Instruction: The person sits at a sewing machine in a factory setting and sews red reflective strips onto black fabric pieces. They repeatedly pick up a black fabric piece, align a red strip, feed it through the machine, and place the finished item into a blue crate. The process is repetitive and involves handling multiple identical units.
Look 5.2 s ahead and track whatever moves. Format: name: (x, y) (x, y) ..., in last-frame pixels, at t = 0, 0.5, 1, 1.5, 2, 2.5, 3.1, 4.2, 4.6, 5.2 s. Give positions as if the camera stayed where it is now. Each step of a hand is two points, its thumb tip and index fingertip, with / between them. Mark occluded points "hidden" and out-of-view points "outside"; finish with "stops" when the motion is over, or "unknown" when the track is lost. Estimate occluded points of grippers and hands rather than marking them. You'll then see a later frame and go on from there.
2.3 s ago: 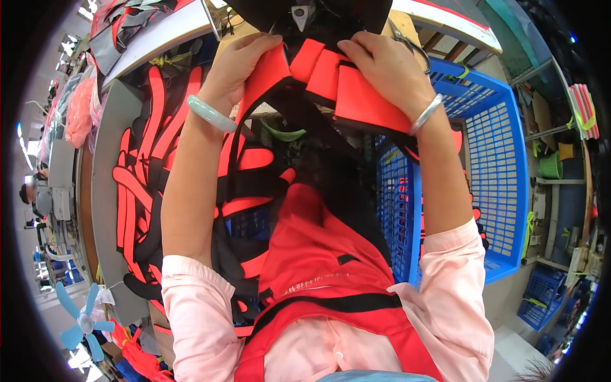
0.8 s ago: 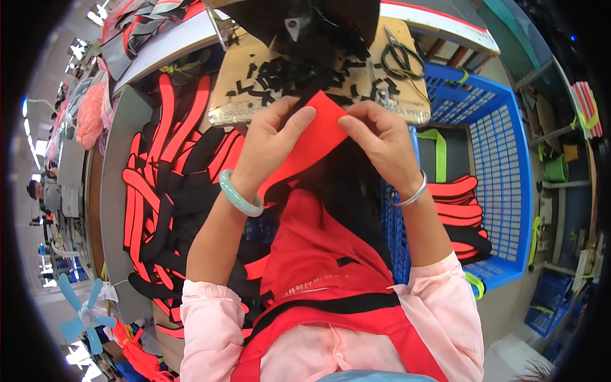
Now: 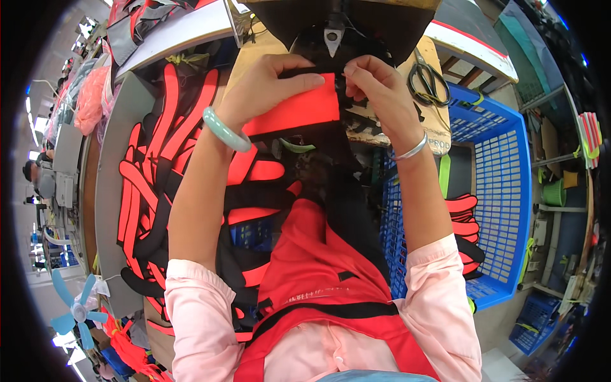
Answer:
red and black padded strap: (282, 110) (282, 101) (278, 140) (253, 206) (297, 163) (300, 135) (311, 149) (287, 208) (264, 124) (266, 84)
red and black padded strap: (329, 153) (322, 142) (341, 169) (368, 207) (393, 136) (380, 100) (395, 122) (375, 226) (395, 142) (378, 100)
left hand: (318, 82)/(310, 77) (313, 67)/(309, 63) (303, 114)/(304, 102) (247, 171)/(272, 166) (316, 81)/(320, 91) (317, 53)/(319, 60) (330, 143)/(317, 89) (303, 206)/(300, 195) (284, 75)/(268, 80) (283, 41)/(276, 43)
right hand: (349, 68)/(344, 75) (350, 55)/(342, 57) (343, 114)/(331, 112) (375, 152)/(374, 156) (363, 90)/(379, 95) (363, 63)/(377, 70) (386, 77)/(394, 85) (363, 182)/(362, 192) (379, 96)/(391, 102) (375, 60)/(387, 70)

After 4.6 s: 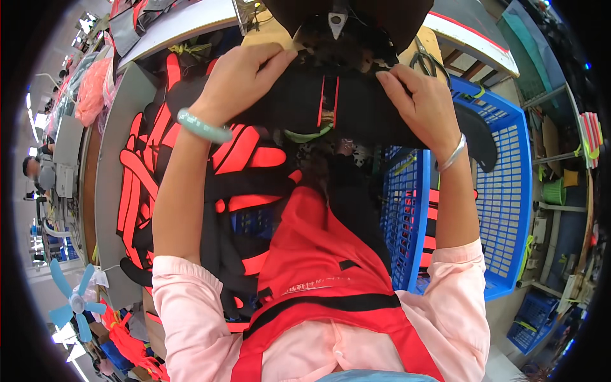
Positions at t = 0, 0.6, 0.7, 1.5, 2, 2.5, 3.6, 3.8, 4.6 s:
red and black padded strap: (267, 105) (269, 68) (270, 64) (262, 108) (277, 89) (281, 75) (497, 237) (515, 251) hidden
red and black padded strap: (396, 115) (380, 76) (383, 76) (441, 227) hidden hidden hidden hidden hidden
left hand: (288, 58)/(271, 63) (287, 27)/(279, 29) (289, 24)/(278, 29) (304, 70)/(293, 71) (308, 51)/(294, 50) (303, 31)/(291, 37) (295, 181)/(297, 172) (262, 200)/(261, 194) (228, 242)/(206, 234)
right hand: (381, 78)/(392, 86) (376, 45)/(388, 56) (378, 39)/(391, 50) (447, 155)/(450, 156) (350, 58)/(349, 63) (351, 43)/(348, 51) (549, 276)/(541, 262) (522, 265)/(516, 268) (445, 229)/(446, 224)

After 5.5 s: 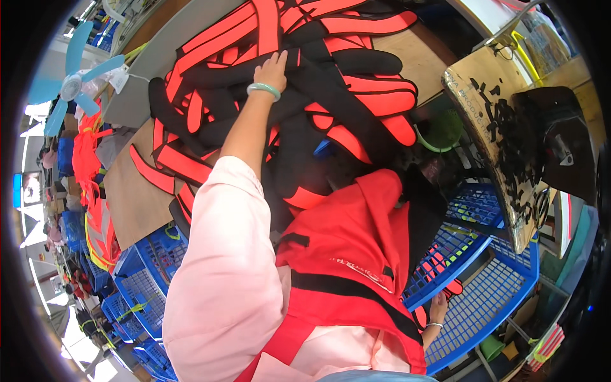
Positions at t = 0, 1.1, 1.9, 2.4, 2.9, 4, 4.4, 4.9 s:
red and black padded strap: (243, 72) (490, 145) (523, 137) (524, 134) (508, 132) (434, 238) (475, 160) (502, 202)
red and black padded strap: hidden (463, 211) (481, 187) (478, 182) (472, 182) (469, 175) (522, 254) (533, 217)
red and black padded strap: hidden hidden hidden hidden hidden (439, 257) (475, 251) hidden
left hand: (278, 75)/(283, 52) (514, 155)/(510, 130) (542, 137)/(529, 122) (543, 128)/(526, 115) (534, 128)/(517, 114) (473, 184)/(445, 213) (516, 111)/(493, 167) (549, 166)/(536, 168)
right hand: (436, 293)/(438, 289) (523, 191)/(528, 172) (549, 170)/(543, 169) (553, 165)/(548, 161) (497, 193)/(493, 181) (478, 189)/(460, 146) (549, 236)/(542, 240) (553, 201)/(545, 211)

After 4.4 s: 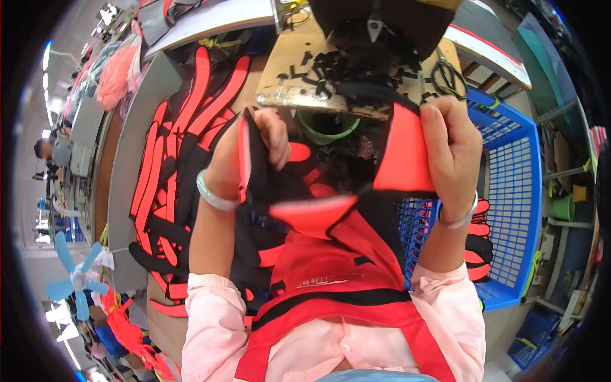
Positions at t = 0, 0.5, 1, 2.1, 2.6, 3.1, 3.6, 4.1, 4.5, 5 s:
red and black padded strap: (250, 162) (320, 154) (324, 139) (333, 144) (333, 161) (330, 188) (308, 110) (306, 75) (311, 68) (307, 82)
red and black padded strap: (406, 158) (401, 112) (398, 89) (407, 117) (415, 167) (371, 210) (416, 128) (407, 93) (405, 86) (435, 114)
red and black padded strap: (313, 215) hidden hidden hidden hidden hidden (352, 180) (354, 132) (368, 133) (372, 130)
left hand: (239, 100)/(276, 145) (358, 61)/(358, 76) (357, 43)/(356, 58) (317, 92)/(310, 55) (335, 147)/(349, 104) (340, 160)/(369, 134) (342, 81)/(325, 86) (337, 44)/(325, 57) (334, 36)/(325, 48) (336, 48)/(321, 57)
right hand: (417, 109)/(421, 119) (403, 74)/(414, 90) (398, 57)/(408, 74) (414, 79)/(417, 93) (438, 159)/(433, 156) (373, 185)/(367, 165) (412, 92)/(417, 96) (395, 56)/(403, 64) (396, 50)/(402, 59) (420, 63)/(422, 88)

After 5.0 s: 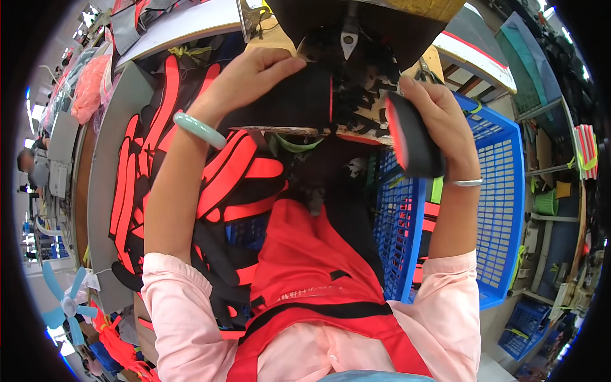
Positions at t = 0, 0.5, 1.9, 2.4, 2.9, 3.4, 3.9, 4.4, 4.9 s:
red and black padded strap: (272, 103) (277, 112) (272, 118) (241, 171) (310, 254) (265, 192) (204, 105) (207, 91) (269, 128)
red and black padded strap: (415, 138) (409, 150) (393, 163) (353, 225) (391, 303) (450, 257) (407, 141) (404, 122) (410, 167)
red and black padded strap: (344, 158) (333, 177) (347, 160) (352, 207) (356, 270) (411, 220) (365, 94) (366, 76) (403, 90)
left hand: (304, 64)/(289, 73) (317, 82)/(305, 80) (286, 80)/(267, 96) (232, 130)/(228, 135) (311, 270)/(340, 219) (329, 194)/(326, 172) (312, 77)/(300, 61) (311, 61)/(302, 43) (314, 94)/(306, 88)
right hand: (401, 81)/(402, 108) (374, 90)/(366, 95) (374, 119)/(364, 123) (326, 183)/(309, 173) (359, 239)/(361, 242) (423, 198)/(441, 194) (376, 81)/(395, 88) (374, 64)/(395, 71) (388, 107)/(398, 101)

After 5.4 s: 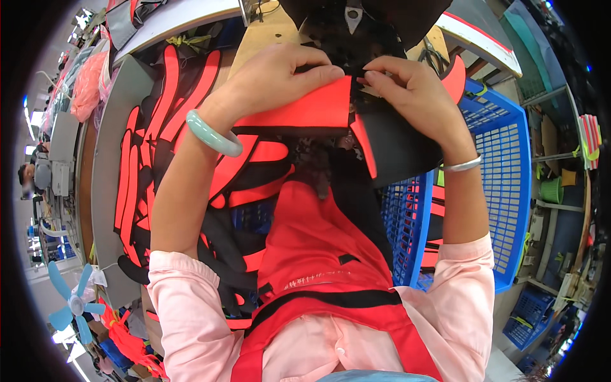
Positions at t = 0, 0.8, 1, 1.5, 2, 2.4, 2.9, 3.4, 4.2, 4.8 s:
red and black padded strap: (282, 107) (290, 73) (290, 68) (294, 129) (439, 254) (516, 281) (457, 249) (455, 244) hidden hidden
red and black padded strap: (406, 143) (402, 101) (402, 95) (458, 151) (457, 311) (524, 255) (458, 263) hidden hidden hidden
red and black padded strap: (452, 84) (456, 70) (458, 68) (508, 173) (520, 259) (517, 303) (450, 243) hidden hidden hidden
red and black padded strap: hidden hidden hidden hidden hidden hidden hidden hidden (195, 178) (268, 190)
left hand: (332, 73)/(324, 71) (325, 36)/(317, 42) (326, 30)/(321, 36) (313, 76)/(307, 91) (481, 253)/(488, 199) (378, 218)/(386, 208) (279, 215)/(280, 210) (237, 223)/(229, 217) (212, 190)/(187, 181) (263, 164)/(226, 159)
right hand: (372, 76)/(366, 73) (374, 43)/(366, 46) (374, 36)/(367, 41) (448, 85)/(436, 90) (517, 236)/(476, 246) (569, 282)/(561, 273) (431, 249)/(434, 249) (428, 240)/(429, 238) (447, 211)/(448, 209) (204, 158)/(209, 138)

